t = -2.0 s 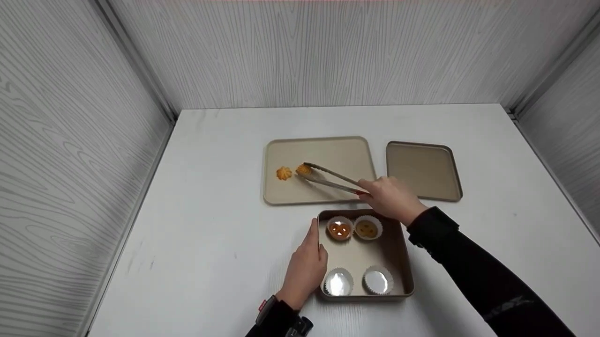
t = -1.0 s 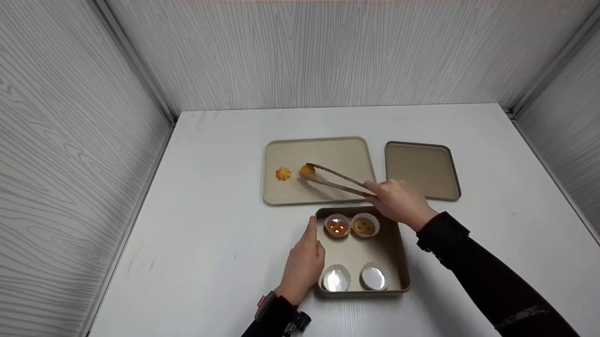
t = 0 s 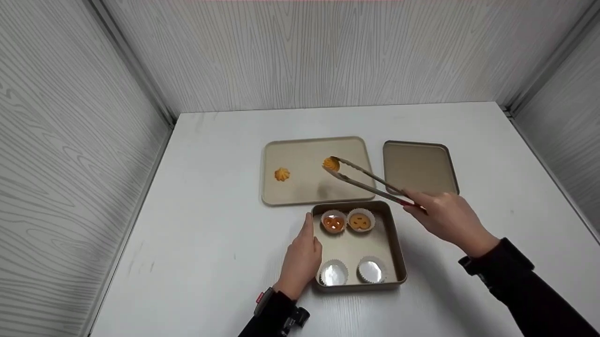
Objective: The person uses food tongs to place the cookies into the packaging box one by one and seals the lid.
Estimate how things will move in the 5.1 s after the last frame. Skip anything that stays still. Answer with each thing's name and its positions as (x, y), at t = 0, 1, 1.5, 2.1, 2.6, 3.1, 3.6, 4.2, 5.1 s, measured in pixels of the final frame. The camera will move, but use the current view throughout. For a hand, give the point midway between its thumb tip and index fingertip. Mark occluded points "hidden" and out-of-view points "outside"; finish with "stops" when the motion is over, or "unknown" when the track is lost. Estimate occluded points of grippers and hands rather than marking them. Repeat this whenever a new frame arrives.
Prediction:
metal tongs with red handles: (382, 188) (432, 237) (442, 258) (448, 267) (441, 264) (436, 258) (434, 255) (433, 245) (422, 214)
round ridged orange cookie: (331, 165) (359, 216) (365, 247) (370, 261) (370, 260) (362, 252) stops
white fluted paper cup: (372, 270) (372, 270) (372, 270) (372, 270) (367, 262) (362, 253) stops
right hand: (400, 199) (455, 244) (463, 262) (475, 275) (469, 271) (458, 263) (453, 257) (445, 246) (438, 217)

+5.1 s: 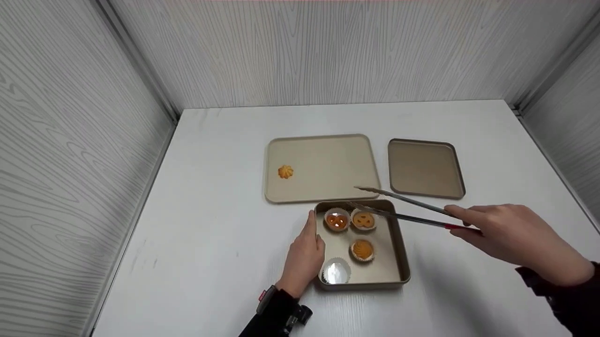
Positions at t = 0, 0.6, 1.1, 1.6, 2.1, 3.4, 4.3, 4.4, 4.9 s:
metal tongs with red handles: (428, 214) (405, 200) (382, 189) (364, 184) (345, 182) (346, 180) (361, 185) (363, 185) (370, 182)
flower-shaped orange cookie: (286, 171) (286, 171) (286, 171) (286, 171) (286, 171) (298, 168) (308, 170) (309, 170) (315, 164)
right hand: (445, 218) (425, 208) (398, 195) (379, 188) (357, 187) (356, 185) (372, 189) (373, 190) (379, 188)

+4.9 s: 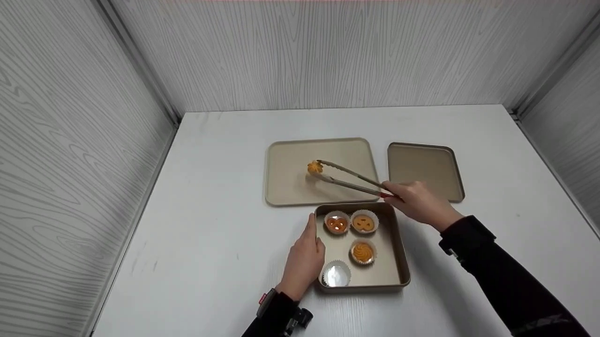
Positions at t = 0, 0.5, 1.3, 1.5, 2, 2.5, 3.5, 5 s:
metal tongs with red handles: (369, 185) (378, 188) (400, 208) (405, 212) (415, 225) (418, 244) (418, 269) (415, 253)
flower-shaped orange cookie: (315, 168) (321, 166) (333, 180) (337, 184) (342, 199) (339, 225) (338, 260) (344, 249)
white fluted paper cup: (337, 274) (337, 274) (337, 274) (337, 274) (337, 274) (337, 274) (337, 274) (342, 251)
right hand: (379, 191) (390, 194) (412, 212) (420, 218) (433, 232) (435, 250) (438, 271) (437, 256)

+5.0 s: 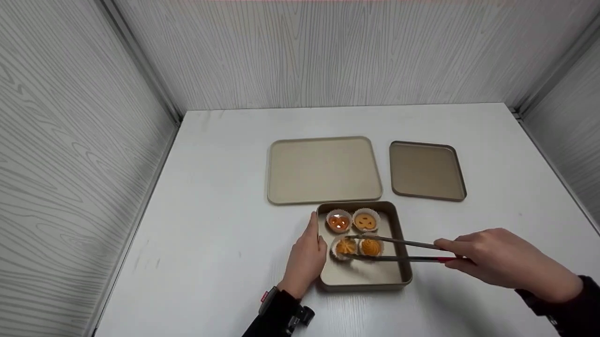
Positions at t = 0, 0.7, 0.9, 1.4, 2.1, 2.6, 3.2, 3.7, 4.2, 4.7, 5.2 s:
metal tongs with red handles: (417, 252) (417, 251) (417, 250) (416, 250) (425, 236) (438, 217) (445, 197) (453, 188) (470, 177) (496, 179) (503, 192)
right hand: (440, 255) (436, 253) (437, 252) (438, 253) (445, 239) (457, 227) (466, 211) (472, 205) (482, 198) (502, 201) (509, 215)

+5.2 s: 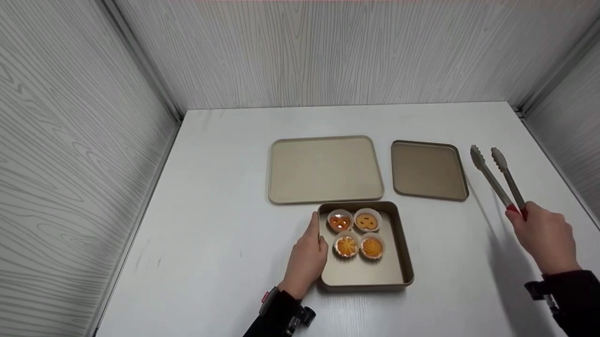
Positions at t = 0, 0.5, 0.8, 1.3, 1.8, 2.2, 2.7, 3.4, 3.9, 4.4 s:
metal tongs with red handles: (506, 192) (502, 201) (500, 203) (498, 206) (494, 211) (497, 215) stops
square gold tin lid: (429, 170) (429, 170) (429, 170) (429, 170) (429, 170) (429, 170) (429, 170) (429, 170) (430, 173) (431, 183)
right hand: (512, 215) (505, 223) (503, 225) (498, 230) (493, 236) (489, 209) (462, 196) (427, 200) (428, 204) (437, 210)

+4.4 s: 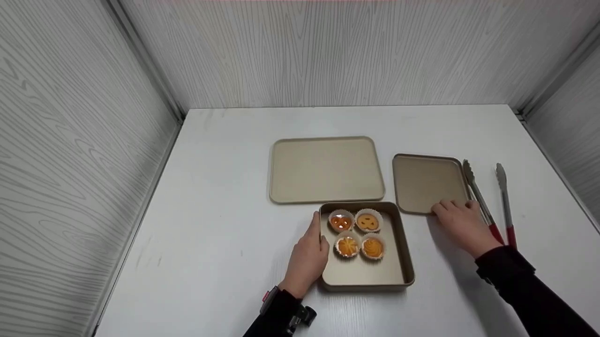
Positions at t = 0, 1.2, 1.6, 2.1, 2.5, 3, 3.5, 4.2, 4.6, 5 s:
square gold tin lid: (432, 184) (442, 191) (446, 196) (453, 187) (441, 193) (413, 199) (396, 209) (402, 197) (387, 193) (375, 205)
left hand: (316, 220) (316, 220) (316, 219) (317, 218) (318, 215) (344, 204) (352, 206) (343, 212) (338, 209) (326, 197)
right hand: (438, 211) (451, 208) (461, 194) (476, 181) (467, 184) (442, 185) (427, 192) (445, 168) (420, 186) (414, 190)

